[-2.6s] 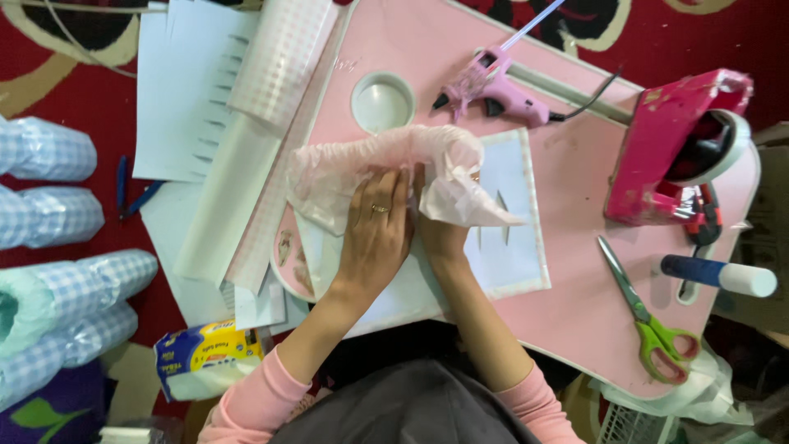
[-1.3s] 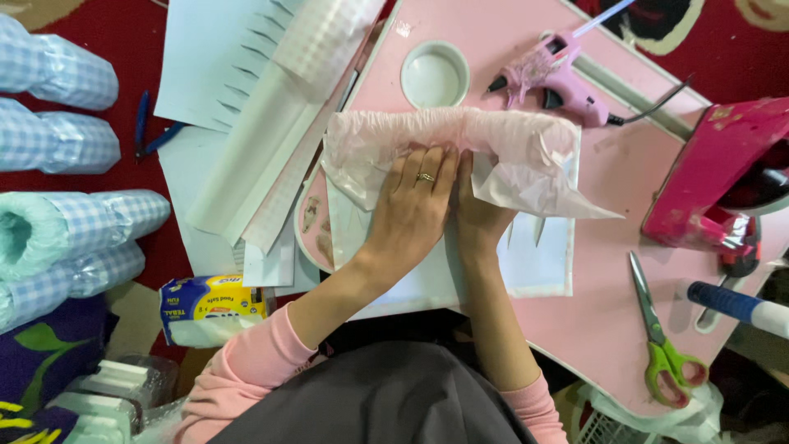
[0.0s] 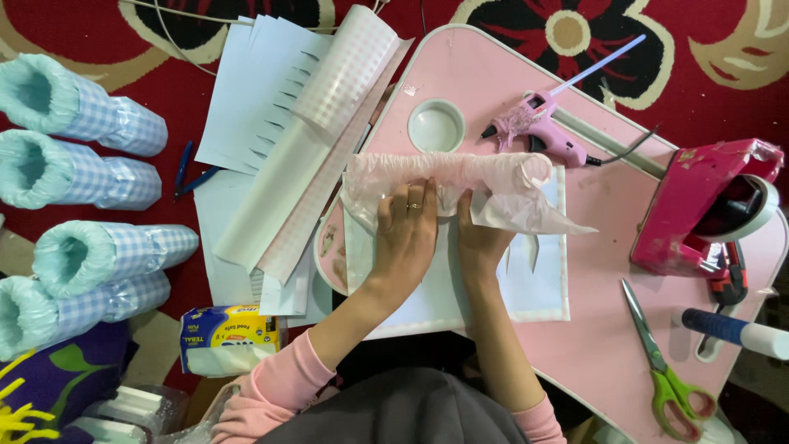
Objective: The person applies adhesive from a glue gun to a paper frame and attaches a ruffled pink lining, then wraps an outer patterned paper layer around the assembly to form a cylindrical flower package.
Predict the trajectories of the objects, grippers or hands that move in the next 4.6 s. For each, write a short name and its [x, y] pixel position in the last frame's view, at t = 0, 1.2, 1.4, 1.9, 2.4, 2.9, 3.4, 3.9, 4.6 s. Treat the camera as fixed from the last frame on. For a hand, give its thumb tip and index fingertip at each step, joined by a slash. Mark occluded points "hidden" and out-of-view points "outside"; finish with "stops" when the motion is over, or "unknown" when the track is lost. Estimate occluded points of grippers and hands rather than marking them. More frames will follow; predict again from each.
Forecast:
pink hot glue gun: [533, 122] [533, 122] [533, 122] [533, 122] [533, 122] [533, 122] [534, 121] [610, 111] [559, 220]
white slitted paper frame: [449, 257] [449, 257] [449, 257] [475, 267] [453, 277] [449, 284] [448, 270] [449, 276] [451, 276]
ruffled pink lining: [450, 179] [458, 178] [458, 177] [465, 179] [457, 188] [429, 177] [416, 176] [426, 182] [426, 184]
left hand: [423, 215]/[433, 188] [455, 221]/[464, 195] [456, 226]/[463, 193] [464, 228]/[461, 194] [440, 227]/[455, 206] [483, 230]/[457, 211] [459, 224]/[456, 207] [465, 234]/[477, 211] [456, 234]/[462, 221]
right hand: [459, 197]/[492, 196] [461, 210]/[482, 210] [486, 234]/[500, 221] [524, 256]/[535, 239] [515, 267]/[526, 253] [507, 244]/[499, 225] [544, 156]/[556, 133] [609, 153]/[637, 129] [568, 259]/[556, 241]

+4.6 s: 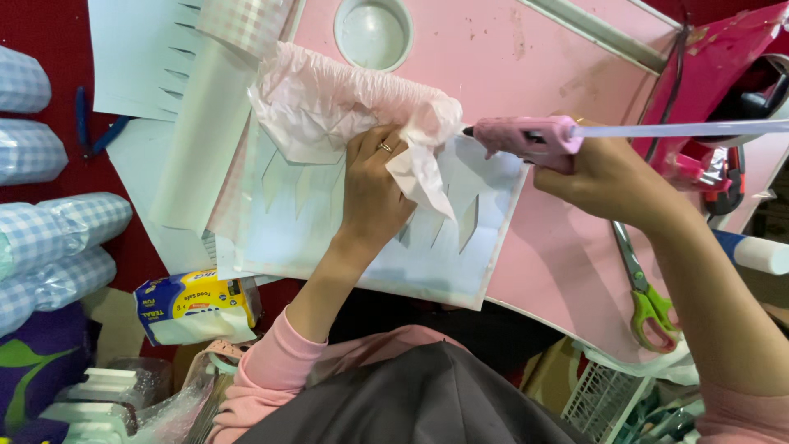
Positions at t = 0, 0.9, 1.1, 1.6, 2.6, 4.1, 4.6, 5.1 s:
pink hot glue gun: [533, 138] [498, 130] [495, 132] [524, 138] [548, 151] [584, 165] [602, 122] [524, 41]
white slitted paper frame: [401, 228] [383, 222] [383, 225] [387, 225] [388, 222] [393, 219] [393, 218] [382, 216]
ruffled pink lining: [364, 109] [354, 107] [353, 108] [355, 108] [354, 108] [354, 107] [354, 105] [387, 115]
left hand: [409, 170]/[415, 153] [417, 169]/[407, 138] [410, 169]/[402, 148] [408, 174]/[398, 147] [402, 174]/[401, 149] [400, 175]/[398, 148] [405, 173]/[401, 144] [418, 178]/[437, 152]
right hand: [543, 186]/[530, 164] [516, 177]/[523, 175] [514, 178]/[501, 174] [531, 182]/[506, 163] [558, 196]/[552, 188] [590, 211]/[597, 211] [609, 168]/[595, 141] [538, 82]/[553, 70]

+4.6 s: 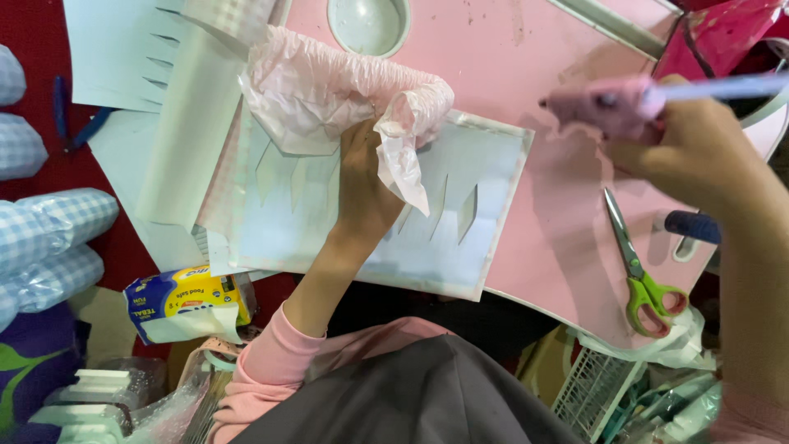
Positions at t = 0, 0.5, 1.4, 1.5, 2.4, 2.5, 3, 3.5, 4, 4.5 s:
pink hot glue gun: [607, 109] [525, 27] [529, 35] stops
white slitted paper frame: [394, 210] [382, 207] [368, 206] stops
ruffled pink lining: [351, 94] [386, 104] [408, 111] [407, 106] [392, 105] stops
left hand: [404, 164]/[401, 134] [419, 169]/[439, 142] [470, 186]/[467, 149] [476, 194]/[478, 161] [454, 179]/[475, 142] [453, 180]/[474, 141] [456, 182]/[473, 143] [463, 177]/[479, 140] [467, 178]/[496, 141] [469, 177]/[497, 149]
right hand: [611, 156]/[597, 129] [539, 69]/[554, 56] [523, 174]/[541, 179] [522, 173]/[538, 178] [504, 156]/[514, 165] [506, 155]/[514, 165] [514, 155]/[527, 166] [522, 173]/[528, 173] [506, 177]/[509, 154] [507, 180]/[512, 144]

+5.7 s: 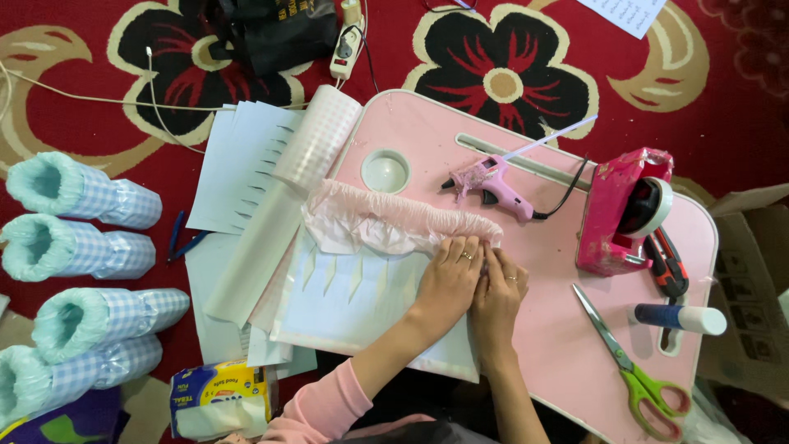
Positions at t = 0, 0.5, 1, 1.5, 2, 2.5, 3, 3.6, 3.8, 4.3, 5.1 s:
left hand: [476, 274]/[482, 253] [478, 283]/[485, 255] [454, 286]/[459, 255] [443, 279]/[438, 245] [435, 275]/[431, 243] [416, 274]/[412, 242] [411, 274]/[410, 244] [411, 281]/[410, 245] [412, 279]/[412, 245] [396, 273]/[386, 237] [360, 244]/[355, 218]
right hand: [488, 282]/[488, 251] [488, 279]/[491, 249] [497, 284]/[491, 253] [465, 279]/[455, 245] [472, 267]/[455, 239] [431, 259]/[418, 230] [430, 252]/[412, 230] [414, 245]/[400, 228] [412, 246]/[400, 226] [424, 255]/[399, 232] [388, 240]/[370, 220]

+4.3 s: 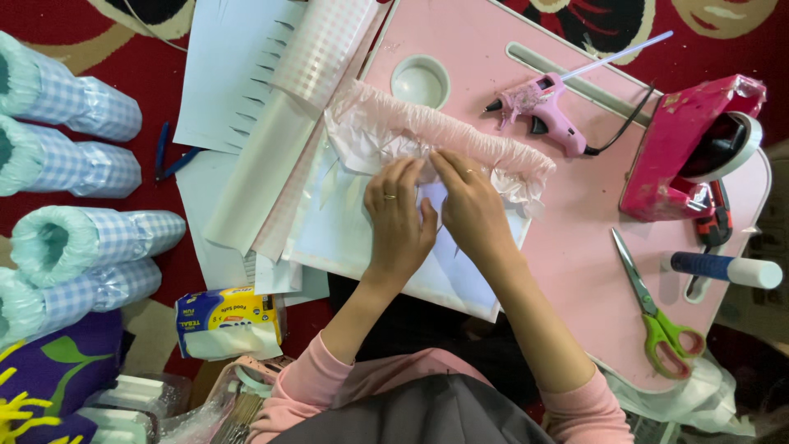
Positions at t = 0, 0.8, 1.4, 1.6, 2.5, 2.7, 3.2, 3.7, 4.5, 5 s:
white slitted paper frame: [404, 220] [404, 220] [404, 220] [404, 220] [404, 220] [404, 220] [404, 220] [404, 220] [439, 256] [514, 281]
ruffled pink lining: [438, 141] [438, 139] [440, 143] [445, 150] [450, 155] [450, 155] [450, 155] [450, 155] [448, 172] [525, 202]
left hand: [426, 208]/[419, 167] [387, 173]/[381, 141] [383, 199]/[384, 166] [374, 215]/[380, 187] [446, 239]/[457, 220] [536, 283]/[537, 269] [691, 345]/[631, 359] [314, 212]/[297, 197] [354, 280]/[345, 282] [429, 319]/[426, 323]
right hand: [460, 190]/[434, 161] [420, 170]/[401, 145] [377, 156]/[369, 132] [418, 194]/[390, 159] [576, 146]/[579, 138] [574, 149]/[581, 135] [573, 144]/[588, 116] [595, 147]/[606, 128] [527, 278]/[524, 266] [442, 222]/[440, 202]

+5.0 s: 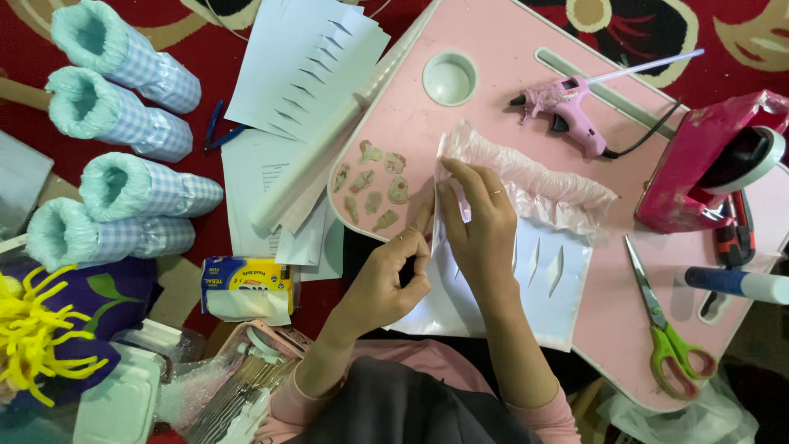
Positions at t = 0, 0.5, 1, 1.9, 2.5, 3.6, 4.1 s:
pink hot glue gun: [562, 102] [562, 102] [562, 102] [562, 102] [562, 102] [606, 146] [498, 201]
white slitted paper frame: [512, 261] [511, 256] [512, 241] [453, 246] [471, 241] [388, 215] [434, 229]
ruffled pink lining: [528, 183] [528, 178] [523, 166] [465, 169] [474, 168] [382, 139] [455, 126]
left hand: [425, 283]/[420, 283] [437, 258]/[424, 210] [470, 237]/[458, 179] [373, 245]/[365, 179] [386, 245]/[378, 178] [302, 221]/[279, 165] [388, 241]/[373, 153]
right hand: [444, 188]/[444, 167] [471, 186]/[478, 182] [460, 213]/[456, 183] [561, 219]/[574, 200] [571, 211]/[561, 189] [571, 191]/[570, 164] [459, 238]/[457, 218]

